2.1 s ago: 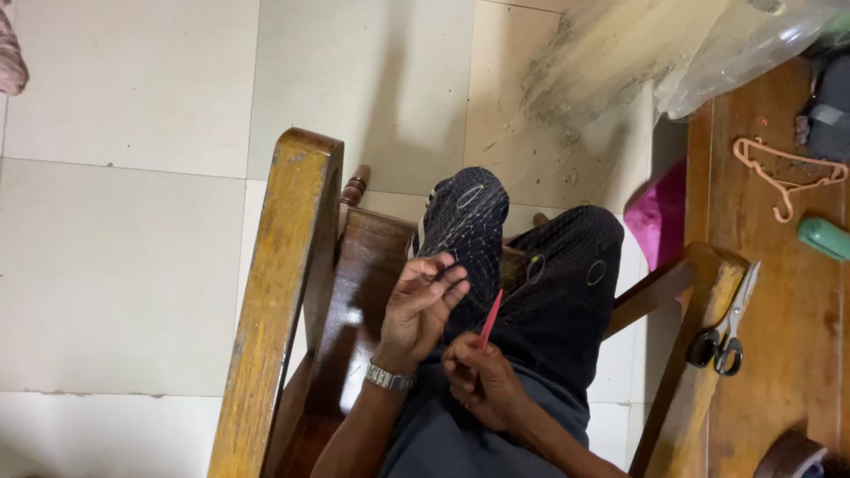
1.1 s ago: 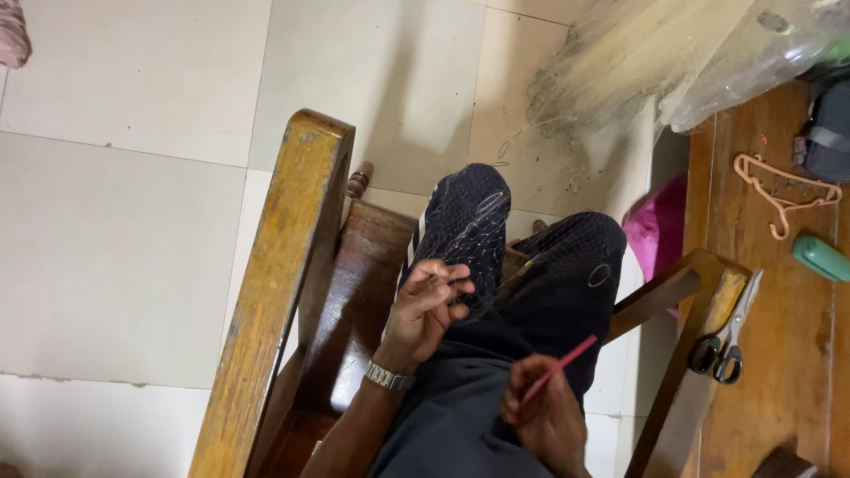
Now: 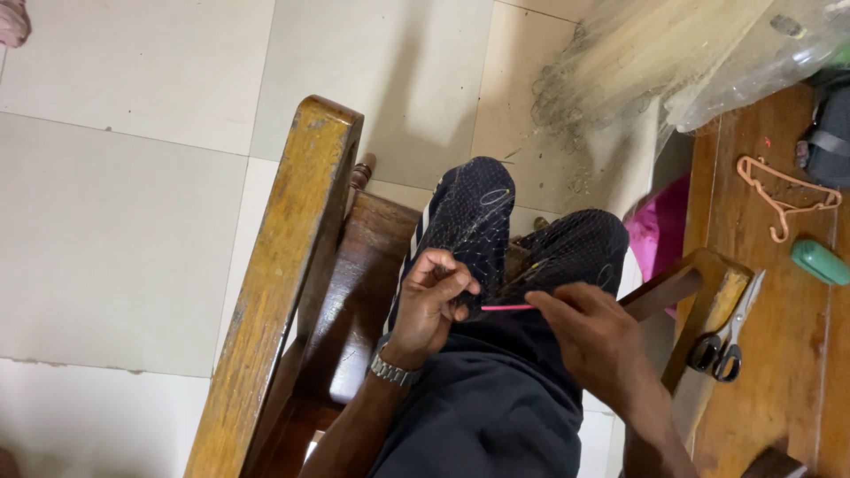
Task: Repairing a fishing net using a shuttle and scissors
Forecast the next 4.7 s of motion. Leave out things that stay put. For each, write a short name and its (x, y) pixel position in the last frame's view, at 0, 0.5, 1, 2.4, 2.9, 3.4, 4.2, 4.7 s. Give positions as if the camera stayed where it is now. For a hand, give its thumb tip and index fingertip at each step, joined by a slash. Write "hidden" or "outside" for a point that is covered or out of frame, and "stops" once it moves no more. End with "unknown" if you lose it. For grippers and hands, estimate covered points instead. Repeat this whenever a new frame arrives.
pink netting shuttle: (521, 307) (520, 283) (514, 282) hidden hidden (276, 463) (227, 346) (203, 340)
translucent fishing net: (478, 228) (477, 228) (477, 227) (481, 235) (488, 240) (492, 243) (505, 246) (504, 244)
left hand: (466, 276)/(453, 269) (466, 277)/(455, 271) (466, 277)/(456, 273) (471, 307)/(459, 299) (481, 319)/(470, 299) (485, 327)/(472, 311) (487, 338)/(476, 317) (486, 324)/(471, 320)
right hand: (553, 309)/(531, 297) (548, 285)/(537, 286) (541, 282)/(530, 287) outside outside (292, 464)/(273, 440) (270, 335)/(262, 323) (275, 334)/(247, 342)

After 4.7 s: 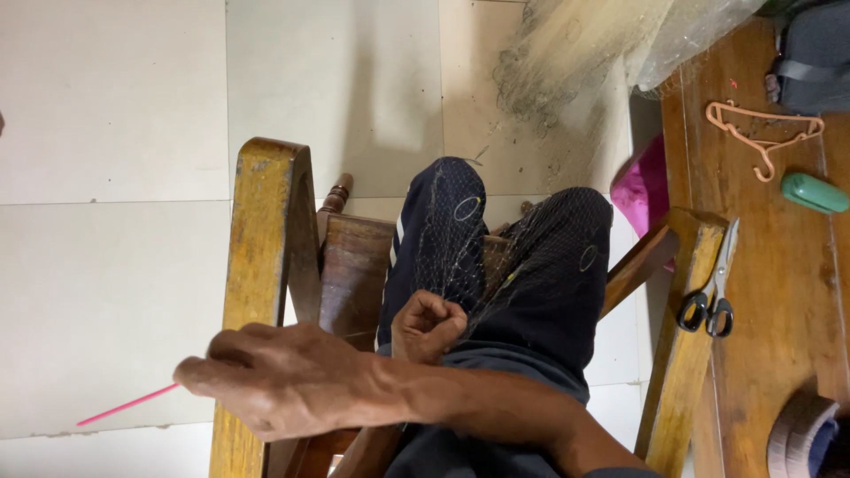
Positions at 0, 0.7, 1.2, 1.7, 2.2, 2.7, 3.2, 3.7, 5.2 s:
pink netting shuttle: (157, 393) (491, 304) (493, 306) (471, 300) (453, 289) (440, 289) hidden hidden (485, 294)
translucent fishing net: (464, 239) (455, 237) (458, 237) (458, 235) (457, 232) (460, 233) (461, 234) (456, 240) (446, 235)
left hand: (460, 320)/(444, 319) (464, 309)/(441, 303) (462, 304)/(438, 302) (465, 304)/(443, 304) (462, 298)/(440, 297) (462, 298)/(445, 300) (465, 313)/(441, 310) (450, 326)/(440, 312) (442, 305)/(436, 300)
right hand: (232, 373)/(201, 387) (521, 302)/(503, 296) (524, 307)/(506, 296) (492, 310)/(484, 292) (477, 294)/(478, 276) (448, 289)/(448, 284) (395, 475)/(389, 453) outside (513, 280)/(494, 284)

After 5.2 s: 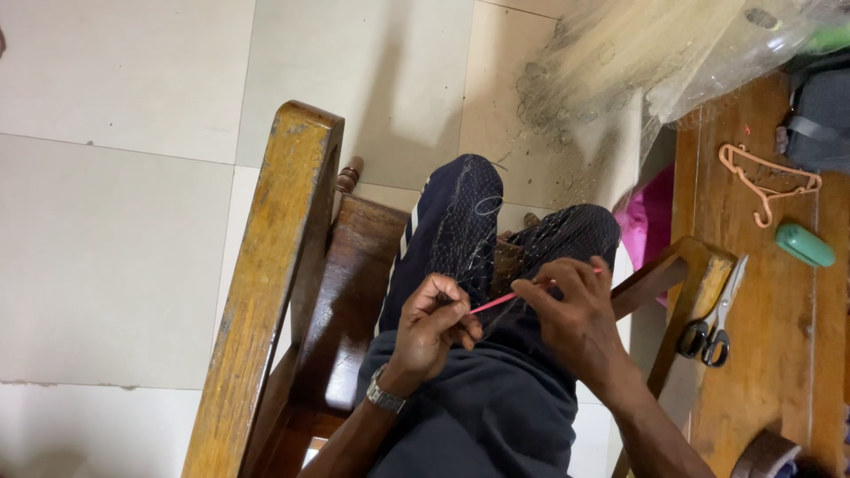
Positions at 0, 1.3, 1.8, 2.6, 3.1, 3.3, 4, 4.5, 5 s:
pink netting shuttle: (507, 297) (469, 286) (676, 82) (510, 333) (498, 316) (513, 323) (558, 319) (536, 304) (528, 294)
translucent fishing net: (475, 234) (480, 218) (475, 233) (482, 234) (473, 228) (472, 229) (480, 228) (493, 230) (509, 215)
left hand: (462, 303)/(456, 296) (466, 308)/(466, 303) (458, 305)/(460, 294) (466, 300)/(451, 274) (460, 298)/(447, 272) (459, 290)/(445, 270) (478, 301)/(465, 281) (484, 302)/(468, 285) (484, 296)/(470, 279)
right hand: (538, 288)/(518, 289) (478, 279)/(468, 279) (671, 89)/(678, 96) (473, 325)/(481, 298) (480, 315)/(487, 281) (486, 316)/(488, 307) (525, 308)/(517, 295) (515, 305)/(500, 288) (502, 302)/(489, 290)

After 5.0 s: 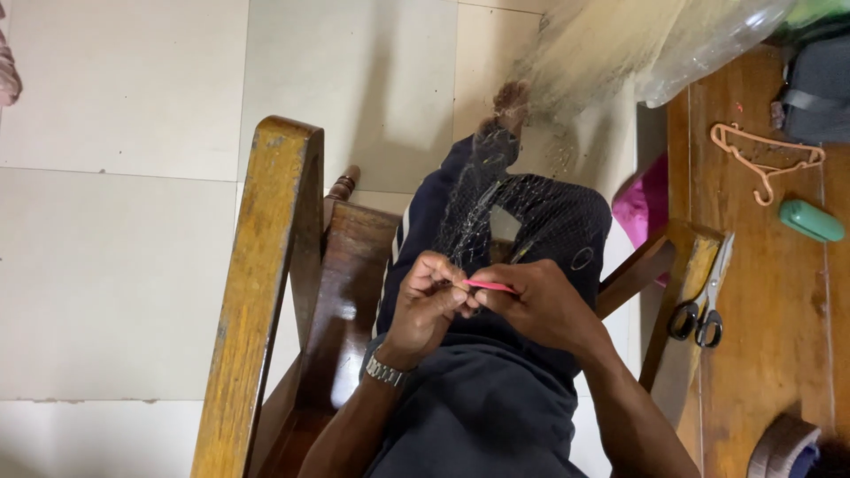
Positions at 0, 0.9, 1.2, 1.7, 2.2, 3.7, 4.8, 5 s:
pink netting shuttle: (497, 287) (531, 274) (622, 283) (526, 285) (497, 277) (504, 307) (465, 267) (510, 230)
right hand: (473, 297)/(460, 286) (502, 286)/(499, 298) (569, 289)/(559, 296) (497, 287)/(484, 278) (481, 292)/(480, 297) (519, 314)/(508, 300) (465, 276)/(468, 268) (502, 233)/(498, 230)

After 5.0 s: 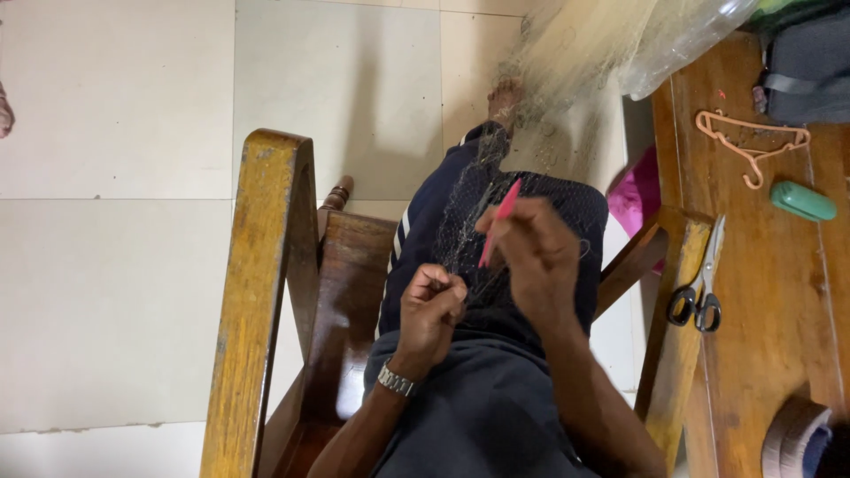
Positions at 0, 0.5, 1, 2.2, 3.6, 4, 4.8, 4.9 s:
pink netting shuttle: (501, 222) (519, 130) (409, 123) (216, 267) (480, 296) (454, 274) (486, 291) (486, 291)
translucent fishing net: (473, 210) (467, 222) (471, 258) (480, 224) (481, 213) stops
left hand: (463, 291)/(445, 282) (453, 299)/(441, 278) (451, 304)/(443, 285) (447, 305)/(417, 281) (454, 298)/(435, 278) (463, 286)/(439, 274) stops
right hand: (492, 225)/(489, 223) (516, 139)/(509, 138) (410, 125)/(405, 134) (250, 270)/(235, 264) (499, 303)/(491, 290) (463, 279)/(460, 270) (507, 287)/(497, 291) (507, 287)/(497, 292)

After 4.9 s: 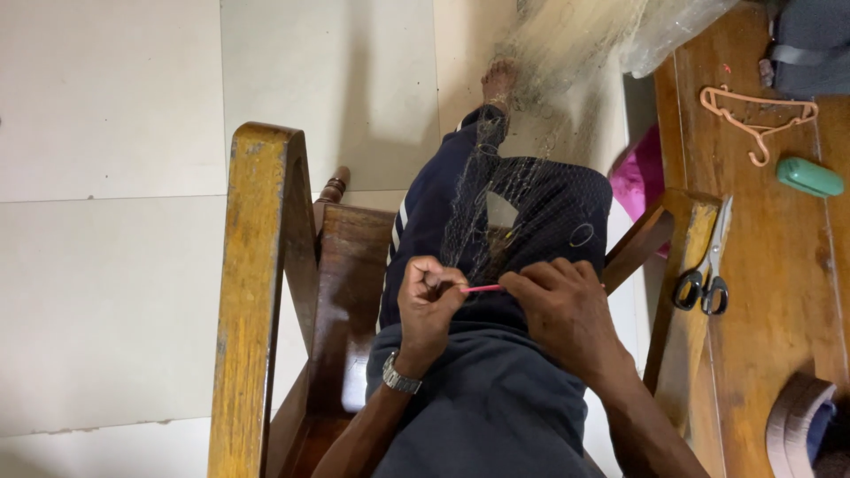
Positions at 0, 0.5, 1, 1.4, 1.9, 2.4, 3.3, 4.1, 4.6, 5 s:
pink netting shuttle: (491, 287) (476, 311) (490, 258) (508, 197) (544, 70) (415, 112) (494, 282) (476, 292) (379, 380) (603, 85)
translucent fishing net: (478, 203) (483, 204) (481, 206) (485, 210) (472, 235) (527, 198) (476, 211) stops
left hand: (469, 287)/(441, 271) (469, 291)/(456, 283) (456, 294)/(436, 285) (448, 296)/(433, 286) (451, 296)/(438, 287) (438, 293)/(437, 283) (431, 287)/(438, 289) (436, 287)/(441, 289) (426, 286)/(436, 283) (442, 295)/(443, 293)
right hand: (513, 282)/(502, 288) (492, 304)/(482, 300) outside/(341, 471) outside/(247, 469) (544, 89)/(515, 82) (412, 144)/(390, 148) (516, 275)/(509, 275) (490, 283)/(488, 277) (411, 344)/(402, 336) (600, 78)/(597, 94)

